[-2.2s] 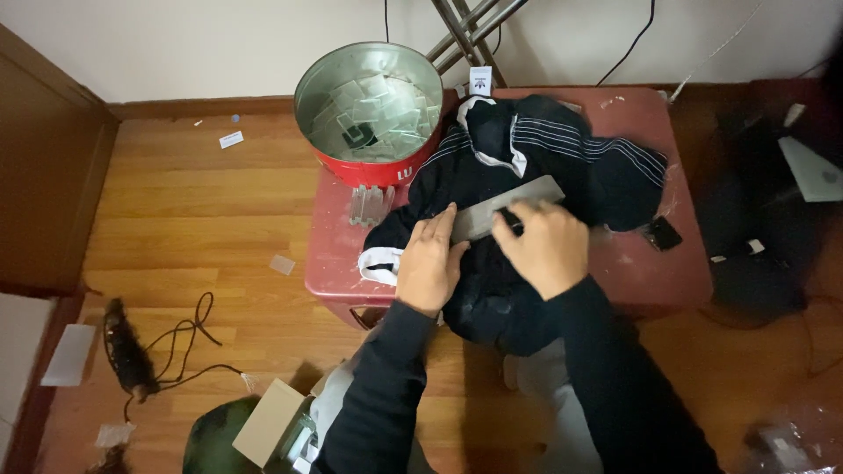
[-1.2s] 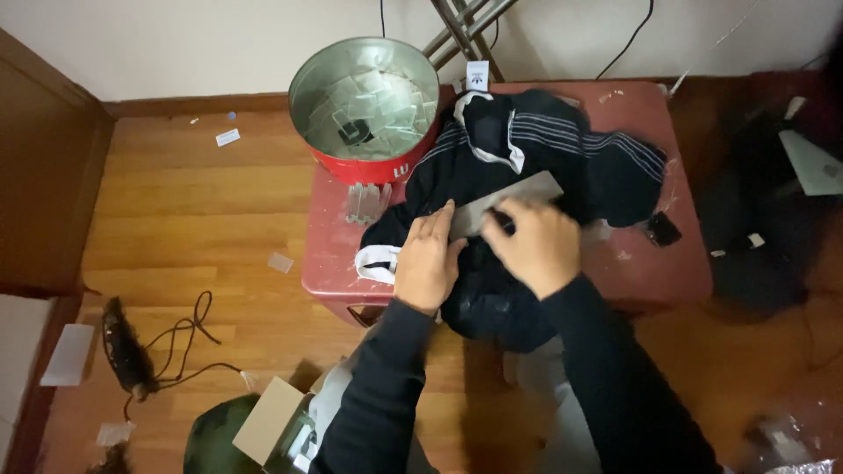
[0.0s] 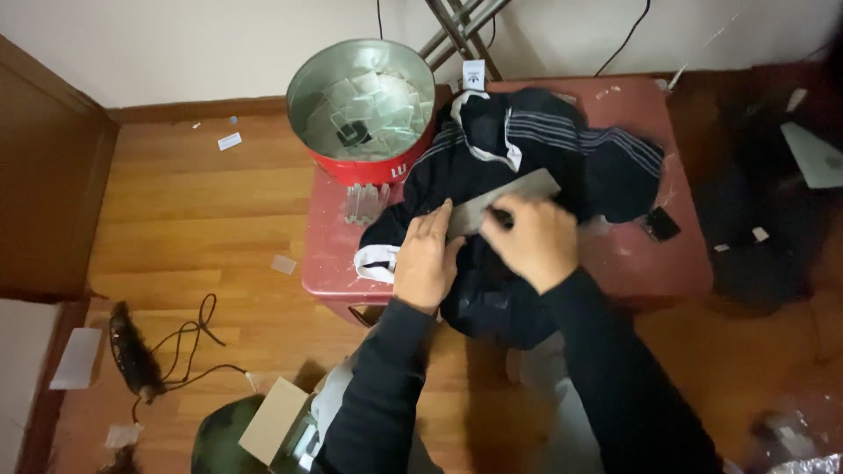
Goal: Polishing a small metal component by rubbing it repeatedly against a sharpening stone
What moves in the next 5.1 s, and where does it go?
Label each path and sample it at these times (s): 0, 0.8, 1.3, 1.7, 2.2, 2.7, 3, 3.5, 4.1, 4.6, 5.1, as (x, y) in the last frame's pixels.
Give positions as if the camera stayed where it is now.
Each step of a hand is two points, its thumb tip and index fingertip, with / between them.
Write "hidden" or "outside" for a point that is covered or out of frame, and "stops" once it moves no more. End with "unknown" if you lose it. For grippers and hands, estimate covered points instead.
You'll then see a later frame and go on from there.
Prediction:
small dark square plate: (501, 217) (492, 224) (517, 202) (492, 224) (508, 202) (491, 219) (493, 219) (489, 220) (496, 216) (515, 202) (491, 221)
right hand: (484, 219)/(501, 212) (475, 224)/(492, 215) (499, 196)/(518, 192) (475, 224)/(492, 213) (491, 201)/(509, 194) (477, 217)/(495, 213) (477, 218)/(498, 213) (473, 216)/(491, 211) (479, 215)/(497, 208) (499, 201)/(515, 191) (475, 222)/(491, 210)

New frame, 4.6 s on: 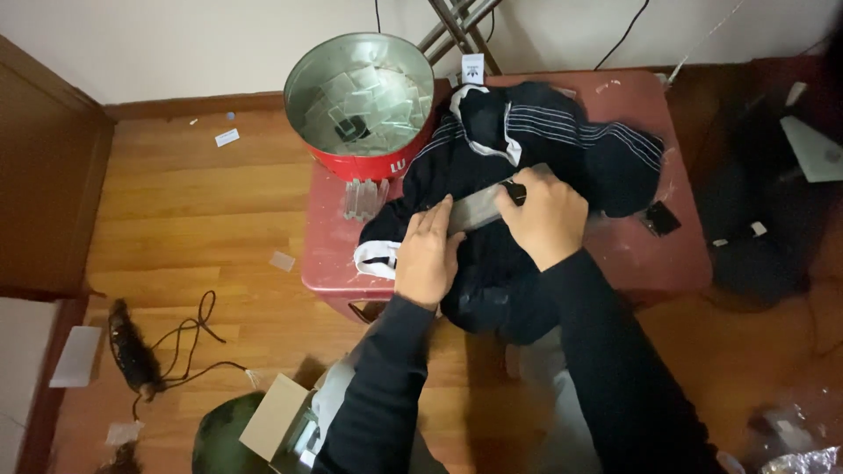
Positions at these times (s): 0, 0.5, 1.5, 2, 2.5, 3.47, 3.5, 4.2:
small dark square plate: (515, 192) (490, 212) (505, 196) (494, 205) (504, 198) (490, 207) stops
right hand: (498, 191)/(515, 182) (474, 213)/(491, 200) (490, 194)/(507, 189) (479, 206)/(497, 195) (487, 197)/(503, 189) (477, 203)/(493, 193) (478, 200)/(493, 189) (477, 202)/(496, 196)

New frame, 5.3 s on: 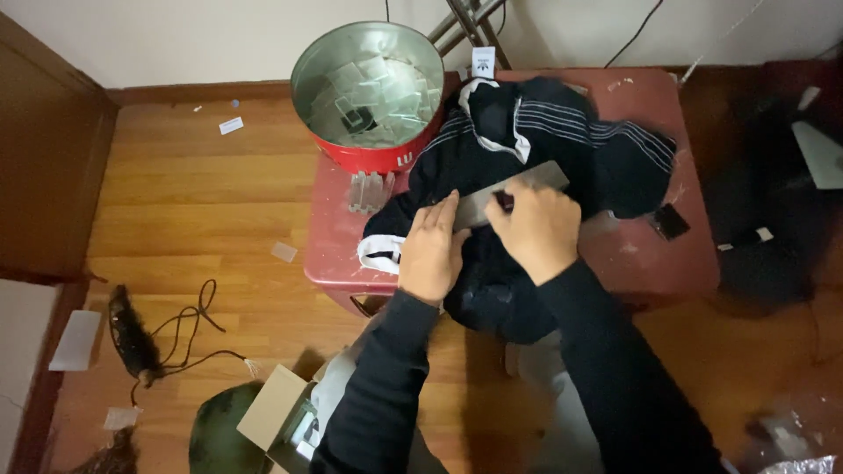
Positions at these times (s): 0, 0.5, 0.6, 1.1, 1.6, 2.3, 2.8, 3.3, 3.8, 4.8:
small dark square plate: (504, 201) (511, 195) (510, 204) (512, 195) (517, 190) (504, 217) (493, 229) (494, 222) (484, 210) (488, 208)
left hand: (466, 235)/(456, 192) (467, 235)/(456, 192) (468, 235)/(457, 193) (467, 236)/(457, 195) (468, 230)/(452, 192) (495, 234)/(492, 209) (475, 214)/(477, 201) (489, 224)/(480, 197) (468, 210)/(463, 191) (464, 207)/(462, 195)
right hand: (491, 200)/(510, 197) (498, 194)/(518, 188) (496, 204)/(516, 202) (495, 195)/(515, 188) (527, 174)/(511, 200) (526, 182)/(503, 217) (505, 190)/(502, 254) (505, 187)/(498, 246) (478, 220)/(485, 200) (472, 219)/(505, 188)

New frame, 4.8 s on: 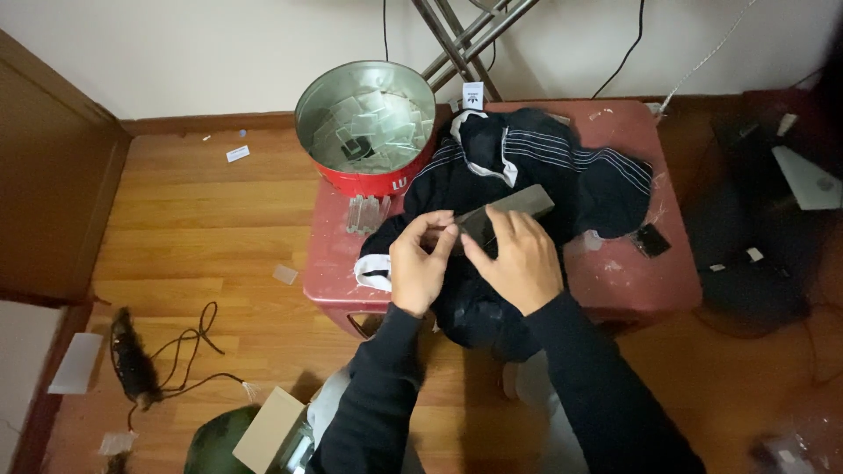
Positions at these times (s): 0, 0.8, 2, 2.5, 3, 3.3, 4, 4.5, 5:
small dark square plate: (476, 228) (508, 221) (492, 239) (500, 217) (503, 218) (512, 214) (511, 217) (515, 212) (509, 226)
left hand: (453, 228)/(451, 216) (469, 248)/(452, 223) stops
right hand: (461, 239)/(490, 209) (492, 223)/(513, 214) (472, 237)/(497, 237) (486, 214)/(503, 212) (486, 216)/(504, 211) (497, 215)/(515, 209) (499, 216)/(517, 214) (500, 210)/(520, 207) (491, 226)/(515, 225)

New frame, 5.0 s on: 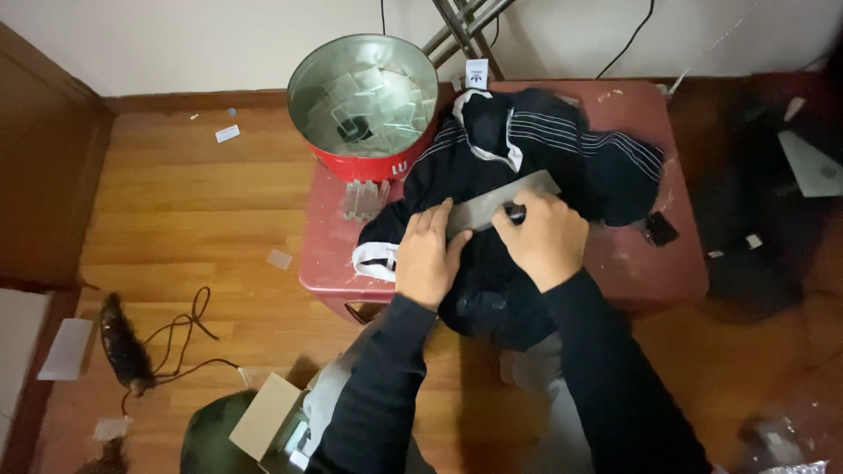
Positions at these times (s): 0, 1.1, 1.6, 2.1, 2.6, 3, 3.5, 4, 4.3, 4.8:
small dark square plate: (514, 212) (519, 198) (517, 201) (508, 213) (520, 190) (510, 213) (527, 194) (516, 214) (506, 218) (511, 198)
right hand: (495, 212)/(519, 211) (503, 196)/(521, 196) (503, 197)/(523, 198) (495, 210)/(517, 212) (507, 187)/(528, 186) (496, 212)/(518, 210) (514, 191)/(535, 187) (500, 213)/(521, 210) (491, 217)/(515, 217) (496, 196)/(516, 194)

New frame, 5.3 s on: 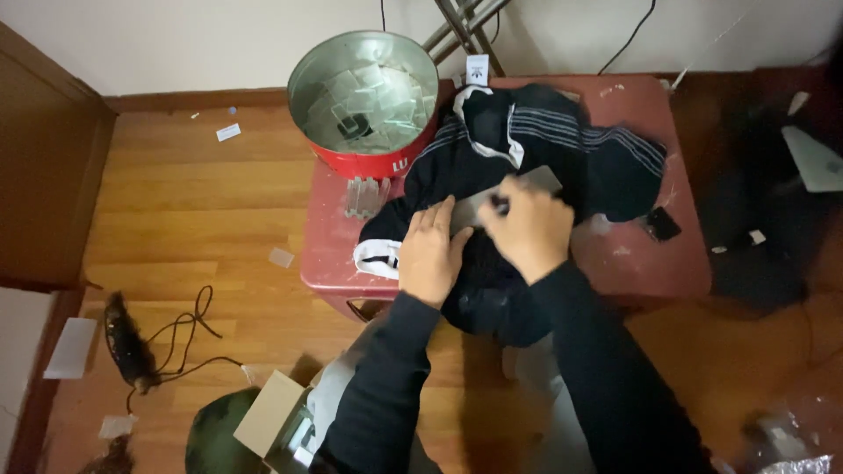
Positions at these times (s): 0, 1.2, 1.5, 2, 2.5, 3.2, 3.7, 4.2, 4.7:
small dark square plate: (499, 204) (482, 217) (484, 217) (480, 221) (505, 197) (477, 224) (509, 196) (480, 223) (488, 214)
right hand: (485, 203)/(505, 201) (467, 214)/(488, 212) (466, 213)/(488, 211) (462, 215)/(484, 213) (490, 194)/(510, 193) (466, 216)/(487, 212) (494, 192)/(513, 189) (462, 222)/(484, 216) (471, 210)/(491, 207)

